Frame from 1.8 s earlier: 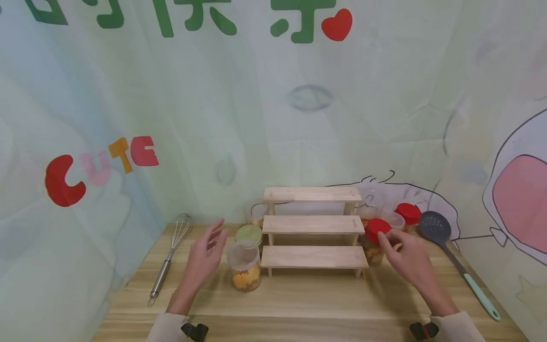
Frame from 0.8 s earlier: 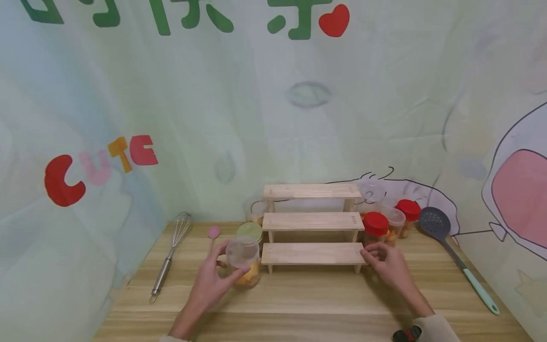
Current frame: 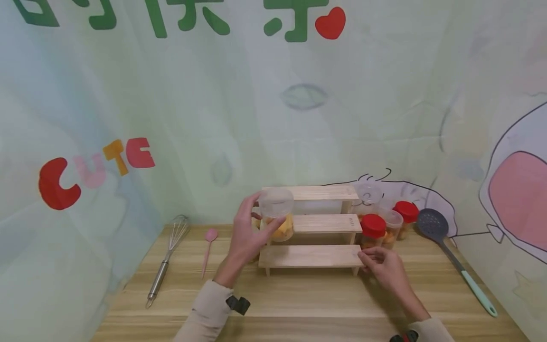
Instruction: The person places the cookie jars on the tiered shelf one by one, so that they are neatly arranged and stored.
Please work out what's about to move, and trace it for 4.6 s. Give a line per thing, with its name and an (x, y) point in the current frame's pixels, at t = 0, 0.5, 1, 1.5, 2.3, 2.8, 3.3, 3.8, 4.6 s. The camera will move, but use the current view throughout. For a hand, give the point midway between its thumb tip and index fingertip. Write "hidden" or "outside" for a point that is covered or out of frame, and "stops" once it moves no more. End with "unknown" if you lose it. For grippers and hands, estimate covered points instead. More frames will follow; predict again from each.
wide clear cookie jar: (277, 215) (303, 190) (326, 180) (335, 177) (343, 175) stops
left hand: (266, 205) (292, 180) (313, 169) (324, 188) (330, 189) (328, 188) (303, 203) (241, 223) (237, 239)

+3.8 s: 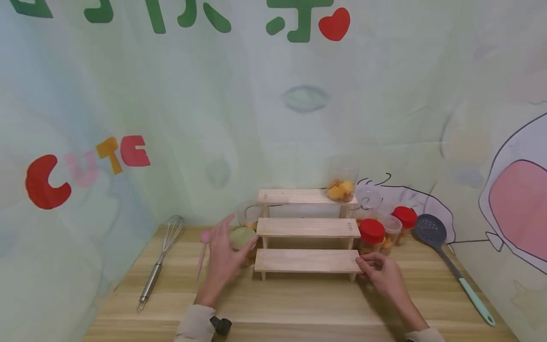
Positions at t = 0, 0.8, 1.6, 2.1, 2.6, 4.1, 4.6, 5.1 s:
gold-lidded cookie jar: (244, 244) (241, 243) (262, 198) (295, 189) (307, 187) (311, 183) stops
left hand: (237, 226) (233, 242) (255, 197) (286, 187) (296, 187) (292, 189) (249, 194) (241, 205)

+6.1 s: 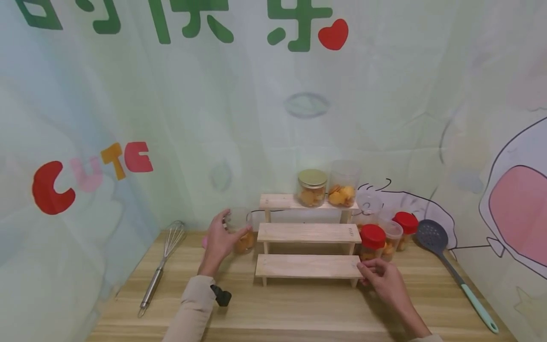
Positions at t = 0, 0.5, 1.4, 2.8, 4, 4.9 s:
wide clear cookie jar: (241, 232) (236, 211) (278, 186) (281, 183) stops
red-lidded cookie jar: (371, 243) (371, 243) (371, 243) (371, 243) (371, 245) (377, 230)
left hand: (230, 217) (226, 197) (266, 171) (256, 204) (250, 255) (251, 254)
right hand: (348, 264) (348, 264) (348, 263) (348, 263) (357, 230) (367, 217)

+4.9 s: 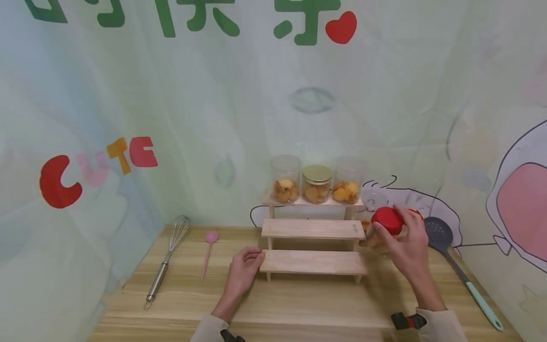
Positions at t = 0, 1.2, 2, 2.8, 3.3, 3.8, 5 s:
red-lidded cookie jar: (382, 227) (303, 213) stops
small cookie jar with translucent lid: (394, 236) (394, 236) (394, 236) (394, 236) (391, 237) (391, 239) (387, 225)
right hand: (372, 214) (290, 199) (287, 194) (356, 216) (384, 224) (380, 228) (379, 213)

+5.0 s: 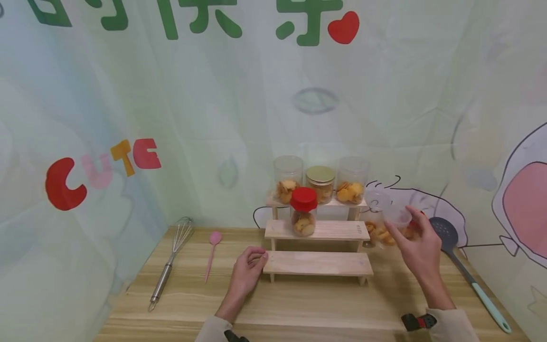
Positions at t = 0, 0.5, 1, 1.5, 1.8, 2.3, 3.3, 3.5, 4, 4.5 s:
small cookie jar with translucent lid: (391, 225) (370, 214) (339, 213) (330, 213) stops
right hand: (384, 214) (362, 202) (330, 201) (321, 199) (319, 199) (322, 203) (390, 220) (402, 217) (406, 217) (407, 219)

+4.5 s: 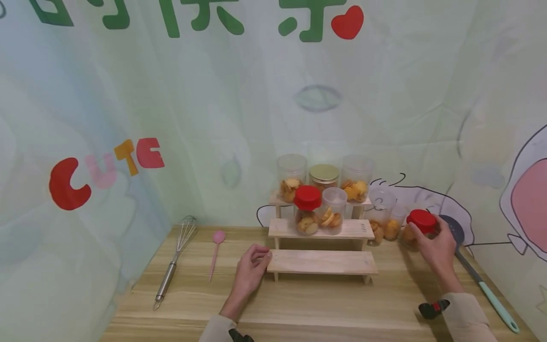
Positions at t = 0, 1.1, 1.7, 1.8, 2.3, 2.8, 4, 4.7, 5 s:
red-lidded cookie jar: (308, 211) (308, 211) (308, 211) (308, 211) (298, 210) stops
small cookie jar with translucent lid: (332, 211) (332, 211) (332, 211) (332, 211) (322, 211) stops
red-lidded cookie jar: (418, 229) (401, 216) (367, 213) (361, 212) (349, 210) stops
right hand: (412, 218) (396, 204) (361, 199) (355, 199) (341, 198) (339, 206) (393, 211) stops

